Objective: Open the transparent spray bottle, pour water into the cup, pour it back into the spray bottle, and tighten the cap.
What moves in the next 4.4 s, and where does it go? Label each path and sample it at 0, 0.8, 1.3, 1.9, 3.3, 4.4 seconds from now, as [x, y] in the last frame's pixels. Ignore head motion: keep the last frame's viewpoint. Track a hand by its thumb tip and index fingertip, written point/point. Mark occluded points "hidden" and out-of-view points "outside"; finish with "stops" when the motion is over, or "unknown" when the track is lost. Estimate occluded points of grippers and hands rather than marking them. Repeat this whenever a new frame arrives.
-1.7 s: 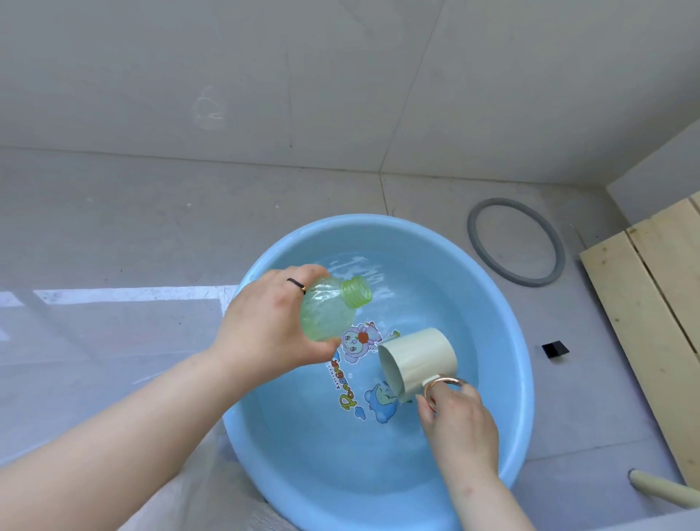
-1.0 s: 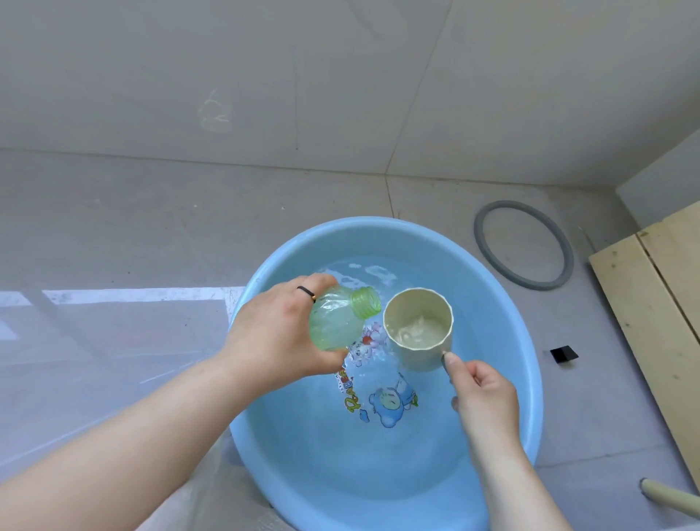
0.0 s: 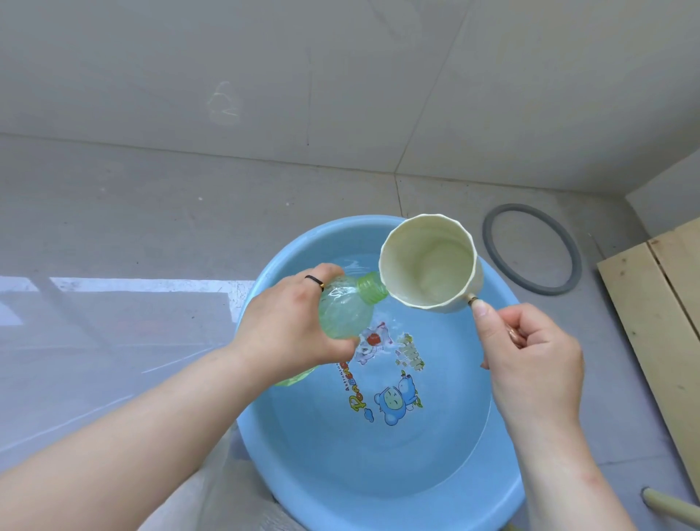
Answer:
cream mug with copper ring handle: [431, 263] [436, 263] [442, 260] [448, 255] stops
right hand: [475, 299]/[495, 347] [469, 298]/[495, 346] [489, 307]/[499, 342] [493, 304]/[496, 333] [488, 298]/[497, 331] [486, 298]/[495, 332]

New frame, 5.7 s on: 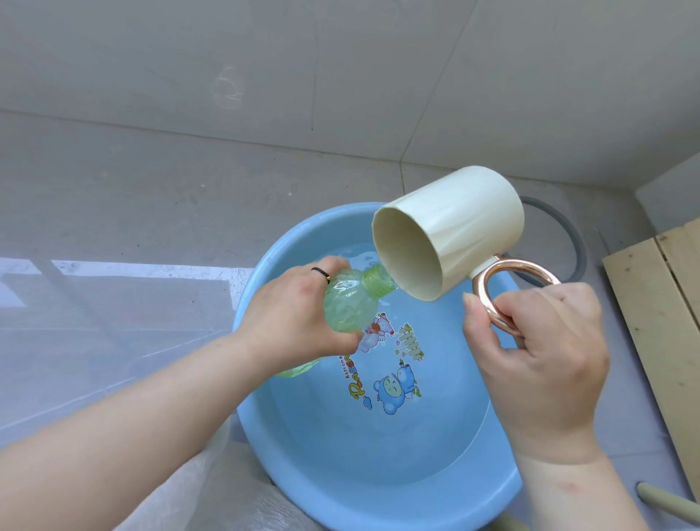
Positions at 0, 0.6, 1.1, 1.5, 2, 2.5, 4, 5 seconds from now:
translucent light green bottle: [347, 305] [348, 306] [335, 308] [308, 309] [491, 219] hidden hidden hidden
cream mug with copper ring handle: [448, 232] [465, 215] [461, 231] [432, 246] outside hidden hidden hidden
left hand: [366, 323]/[353, 257] [364, 325]/[353, 257] [358, 325]/[347, 256] [341, 333]/[325, 272] unknown
right hand: [490, 286]/[499, 327] [500, 285]/[501, 327] [503, 273]/[516, 322] [477, 285]/[469, 314] outside unknown

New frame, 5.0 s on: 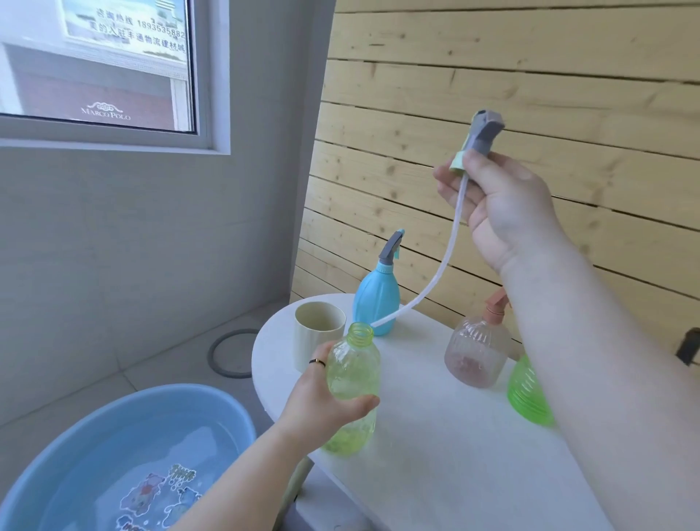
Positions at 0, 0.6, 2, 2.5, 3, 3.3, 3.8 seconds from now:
translucent light green bottle: [353, 385] [353, 386] [365, 390] [378, 394] [385, 394] [387, 402] [391, 400]
grey and pale green spray head: [479, 137] [377, 276] [382, 304] [398, 312] [410, 312] [408, 311] [418, 312]
left hand: [377, 388]/[345, 336] [377, 389]/[342, 336] [385, 407]/[335, 343] [408, 414]/[349, 343] [421, 411]/[361, 340] [407, 416]/[377, 344] [424, 425]/[379, 348]
right hand: [461, 155]/[460, 155] [357, 299]/[364, 284] [353, 339]/[369, 326] [360, 343]/[384, 331] [373, 336]/[399, 337] [375, 344]/[386, 322] [380, 335]/[395, 333]

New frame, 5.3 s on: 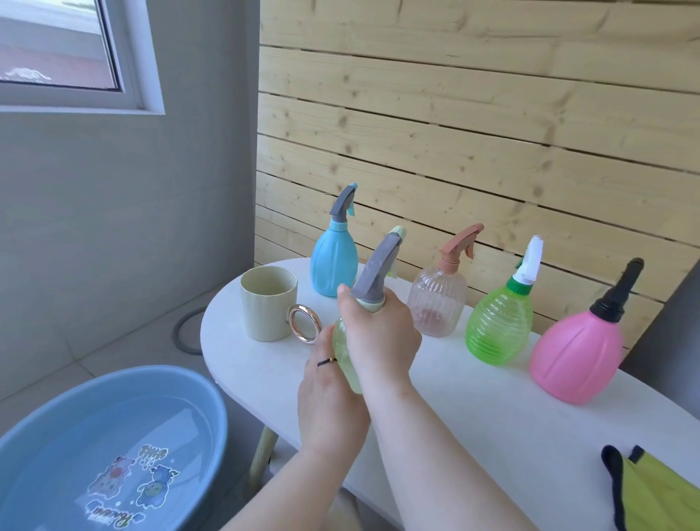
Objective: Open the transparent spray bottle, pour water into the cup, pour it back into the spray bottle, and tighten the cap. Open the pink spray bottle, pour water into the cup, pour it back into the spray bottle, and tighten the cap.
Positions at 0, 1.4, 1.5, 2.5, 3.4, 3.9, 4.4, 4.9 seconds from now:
translucent light green bottle: [348, 358] [377, 270] stops
grey and pale green spray head: [378, 270] [400, 202] [399, 205] [392, 203] stops
clear pink ribbed bottle: [437, 301] [437, 301] [437, 301] [427, 306] [358, 337] [377, 407] [370, 385] [363, 391]
salmon pink spray head: [460, 245] [460, 245] [460, 245] [459, 243] [391, 256] [374, 266] [347, 257] [368, 276]
left hand: [368, 358]/[332, 310] [318, 388]/[319, 383] [318, 386]/[318, 381] [319, 387]/[319, 384] [419, 389]/[327, 277] [375, 420]/[382, 323] [404, 398]/[364, 307] [391, 394]/[348, 311]
right hand: [342, 282]/[348, 300] [362, 254]/[392, 234] [361, 256]/[392, 237] [424, 256]/[455, 254] [343, 276]/[363, 275] [336, 300]/[344, 302] [341, 298]/[356, 290] [351, 296]/[348, 299]

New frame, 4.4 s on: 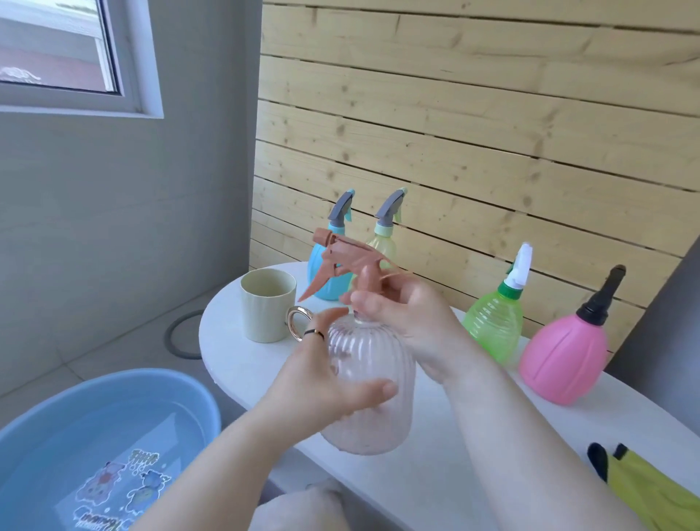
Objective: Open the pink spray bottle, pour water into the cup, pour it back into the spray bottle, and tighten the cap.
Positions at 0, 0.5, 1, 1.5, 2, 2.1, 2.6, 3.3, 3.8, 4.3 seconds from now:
cream mug with copper ring handle: [268, 304] [268, 304] [268, 304] [268, 304] [268, 304] [268, 304] [268, 304] [262, 303] [142, 290] outside
clear pink ribbed bottle: [370, 383] [362, 389] [346, 399] [319, 399] [297, 392] [295, 391] [286, 379] [33, 377] outside outside
salmon pink spray head: [350, 258] [369, 278] [469, 187] [430, 271] [370, 353] [369, 355] [362, 351] [362, 351] [362, 351] hidden
left hand: [404, 393]/[364, 308] [390, 391]/[348, 312] [374, 391]/[332, 316] [345, 407]/[304, 321] [314, 413]/[287, 331] [312, 411]/[286, 328] [302, 409]/[273, 315] [50, 401]/[13, 311] outside outside
right hand: [343, 298]/[358, 291] [352, 297]/[349, 300] [412, 194]/[416, 196] [426, 279]/[417, 274] [379, 345]/[377, 332] [377, 347]/[377, 332] [316, 309]/[325, 300] [278, 307]/[279, 323] [175, 281]/[173, 302] outside/[8, 441]

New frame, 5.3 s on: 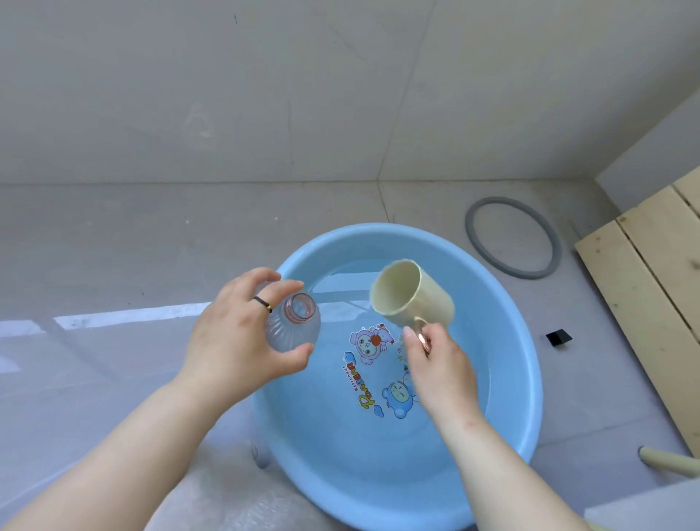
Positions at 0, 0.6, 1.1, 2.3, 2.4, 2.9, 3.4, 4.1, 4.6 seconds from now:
cream mug with copper ring handle: [411, 296] [406, 356] [377, 346] [364, 283] stops
clear pink ribbed bottle: [293, 323] [299, 322] [300, 323] [311, 312] stops
left hand: [311, 345]/[300, 288] [315, 356]/[309, 280] [319, 354]/[311, 278] [328, 343]/[311, 266] stops
right hand: [409, 321]/[417, 347] [411, 379]/[415, 378] [396, 374]/[397, 398] [413, 317]/[425, 353] [414, 317]/[427, 353] [409, 315]/[424, 349] stops

